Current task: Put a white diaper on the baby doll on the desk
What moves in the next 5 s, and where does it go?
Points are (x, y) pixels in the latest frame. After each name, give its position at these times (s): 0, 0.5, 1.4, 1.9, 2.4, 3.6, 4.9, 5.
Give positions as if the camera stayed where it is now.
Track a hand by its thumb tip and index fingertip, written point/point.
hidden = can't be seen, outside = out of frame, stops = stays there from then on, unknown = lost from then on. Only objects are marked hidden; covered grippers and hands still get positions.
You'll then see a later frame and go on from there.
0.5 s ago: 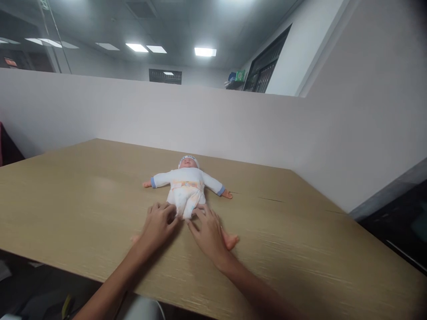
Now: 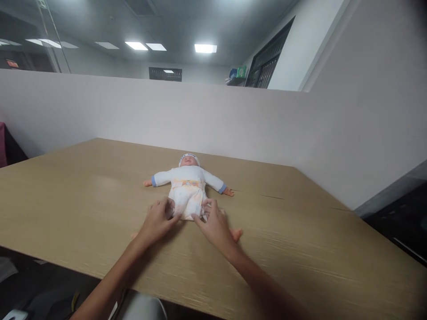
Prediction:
right hand: (195, 215)/(202, 207) (197, 217)/(205, 212) (191, 218)/(197, 218) (192, 214)/(198, 217) (192, 210)/(194, 218) (195, 222)/(194, 210) (210, 201)/(212, 204) (215, 198)/(217, 200)

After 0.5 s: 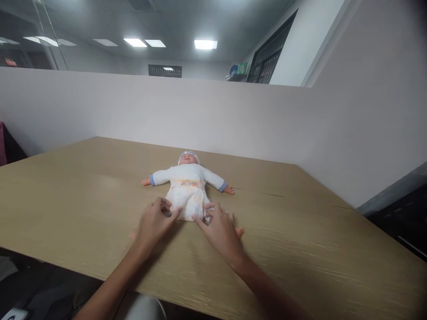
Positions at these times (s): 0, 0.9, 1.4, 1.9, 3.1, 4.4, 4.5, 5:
right hand: (197, 216)/(205, 211) (190, 216)/(196, 217) (191, 212)/(197, 216) (191, 209)/(194, 217) (194, 220)/(193, 209) (209, 199)/(212, 202) (215, 196)/(217, 198) (212, 185)/(214, 175)

